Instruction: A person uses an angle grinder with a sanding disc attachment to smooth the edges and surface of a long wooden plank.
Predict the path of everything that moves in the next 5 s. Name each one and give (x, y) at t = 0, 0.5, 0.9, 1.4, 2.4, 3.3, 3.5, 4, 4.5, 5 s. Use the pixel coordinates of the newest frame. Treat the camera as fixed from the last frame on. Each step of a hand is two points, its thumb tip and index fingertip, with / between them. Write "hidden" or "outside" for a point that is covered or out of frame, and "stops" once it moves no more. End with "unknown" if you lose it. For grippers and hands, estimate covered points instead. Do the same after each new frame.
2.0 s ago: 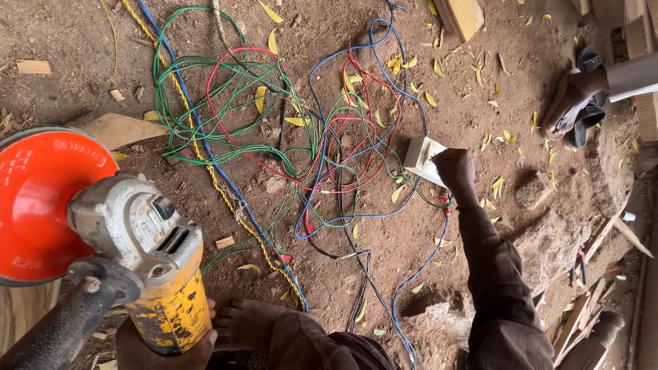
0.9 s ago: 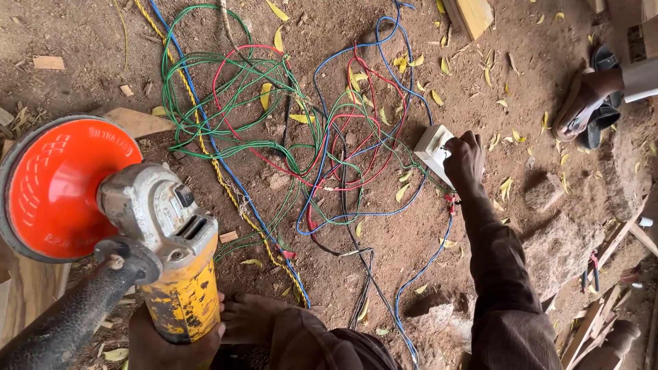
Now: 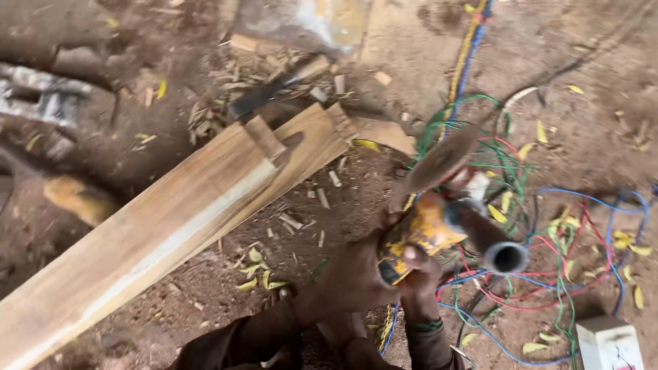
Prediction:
yellow angle grinder with orange sanding disc: (440, 216) (442, 208) (436, 195) (463, 226) (347, 195) (350, 203) (344, 201) (327, 204) stops
tangled green power cord: (488, 175) (488, 175) (488, 175) (488, 175) (488, 175) (463, 173) (468, 169) (453, 167) stops
left hand: (403, 283)/(391, 231) (372, 316)/(385, 282) (378, 295)/(395, 278) (369, 311)/(397, 280) (342, 282)/(353, 242) (343, 288)/(350, 250) (337, 290)/(344, 247) (321, 288)/(328, 241) stops
right hand: (399, 246)/(394, 213) (443, 247)/(421, 204) (439, 227)/(414, 191) (464, 249)/(448, 215) (421, 277)/(447, 240) outside outside outside outside outside

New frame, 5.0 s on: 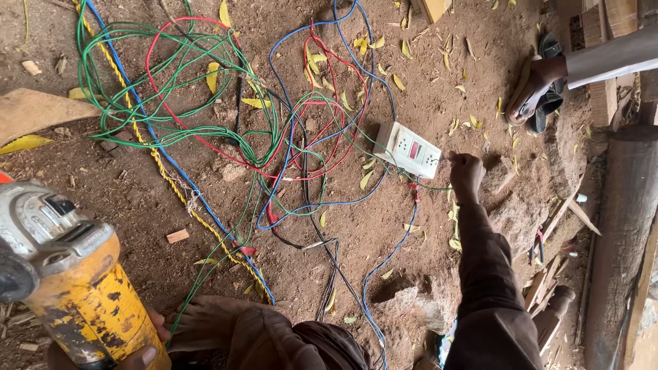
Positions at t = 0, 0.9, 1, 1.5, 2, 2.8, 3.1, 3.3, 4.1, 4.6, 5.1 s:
yellow angle grinder with orange sanding disc: (64, 265) (69, 263) (71, 263) (71, 260) (86, 251) (105, 234) (154, 226) (146, 234) (115, 206) (102, 191) (16, 268)
tangled green power cord: (177, 90) (175, 92) (175, 91) (177, 90) (176, 91) outside stops
left hand: (151, 340)/(112, 286) (151, 346)/(118, 292) (151, 345)/(118, 290) (151, 345)/(130, 299) (156, 343)/(142, 301) (166, 333)/(132, 304) (184, 347)/(138, 277) outside/(128, 301) (165, 362)/(185, 323) outside outside
right hand: (449, 153)/(449, 165) (448, 166)/(446, 158) (449, 171)/(444, 162) (449, 175)/(445, 161) (440, 156)/(435, 159) (338, 177)/(342, 175) (159, 279)/(126, 251) (147, 288)/(94, 251) (149, 234)/(90, 226) (136, 225)/(109, 200) (73, 282)/(33, 229)

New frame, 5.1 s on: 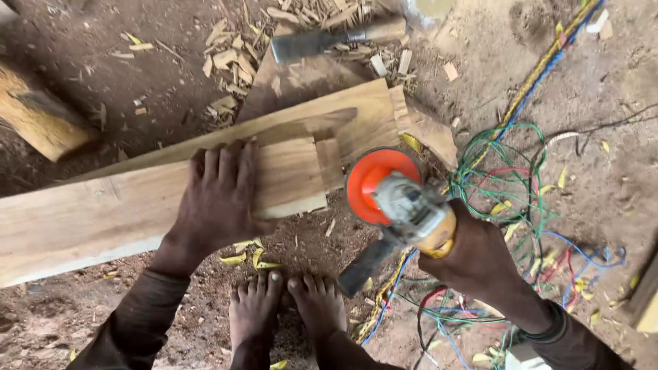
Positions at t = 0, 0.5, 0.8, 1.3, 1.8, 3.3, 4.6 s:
yellow angle grinder with orange sanding disc: (406, 209) (388, 171) (380, 165) (378, 163) (376, 160) (375, 171) (393, 189)
long wooden plank with a pale edge: (164, 211) (166, 199) (169, 198) (174, 197) (173, 201) stops
right hand: (423, 248)/(442, 209) (407, 211)/(423, 164) (407, 206)/(420, 156) (403, 203)/(416, 155) (400, 202)/(414, 151) (408, 216)/(421, 161) (419, 237)/(438, 195)

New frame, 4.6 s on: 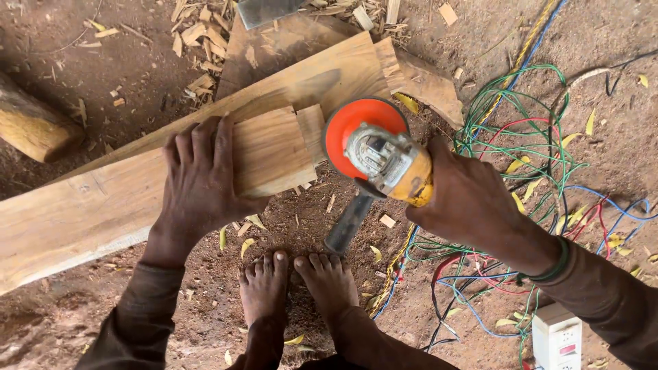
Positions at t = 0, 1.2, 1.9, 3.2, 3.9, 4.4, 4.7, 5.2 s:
yellow angle grinder with orange sanding disc: (380, 158) (353, 128) (402, 115) (345, 102) (363, 121) (351, 109) (365, 140) (353, 97)
long wooden plank with a pale edge: (154, 193) (136, 200) stops
left hand: (271, 204)/(225, 116) (348, 203)/(336, 196) (243, 236)/(228, 213) (347, 176)/(336, 190) (364, 192)/(347, 202) (354, 183)/(338, 197) (365, 209)/(350, 219) (354, 175)/(338, 186)
right hand: (412, 207)/(429, 159) (397, 171)/(405, 119) (434, 174)/(452, 118) (383, 146)/(394, 91) (397, 174)/(408, 121) (391, 160)/(402, 103) (403, 190)/(416, 134) (393, 156)/(411, 96)

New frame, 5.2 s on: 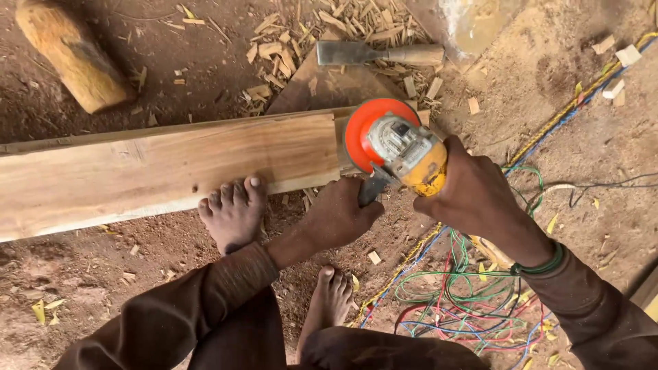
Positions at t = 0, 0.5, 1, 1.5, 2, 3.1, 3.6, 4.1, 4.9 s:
yellow angle grinder with orange sanding disc: (397, 147) (390, 168) (399, 187) (391, 174) (410, 178) (400, 178) (386, 174) (393, 172) (383, 155)
left hand: (377, 210)/(359, 215) (375, 227)/(356, 232) (375, 244)/(359, 242) (369, 232)/(354, 229) (381, 233)/(367, 230) (374, 233)/(360, 231) (365, 233)/(352, 229) (370, 231)/(357, 227) (363, 213)/(350, 212)
right hand: (417, 205)/(444, 163) (416, 219)/(439, 174) (411, 245)/(436, 203) (406, 223)/(435, 191) (418, 228)/(449, 197) (408, 228)/(434, 195) (403, 227)/(430, 192) (411, 223)/(441, 190) (402, 205)/(433, 170)

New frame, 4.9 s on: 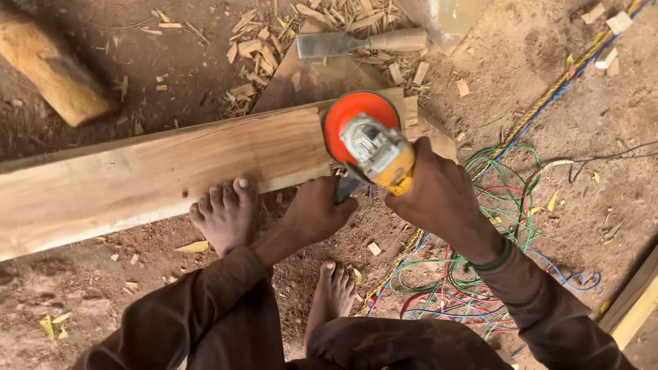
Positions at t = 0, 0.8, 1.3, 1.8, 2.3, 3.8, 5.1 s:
yellow angle grinder with orange sanding disc: (370, 144) (370, 134) (372, 127) (387, 147) (371, 130) (378, 139) (389, 197)
left hand: (355, 203)/(343, 203) (353, 195)/(342, 193) (354, 187)/(340, 183) (365, 205)/(351, 197) (353, 192)/(338, 195) (359, 199)/(344, 197) (364, 250)/(347, 243)
right hand: (393, 193)/(421, 155) (391, 186)/(418, 144) (391, 179)/(421, 136) (402, 202)/(430, 161) (390, 185)/(420, 141) (397, 194)/(422, 151) (399, 248)/(424, 211)

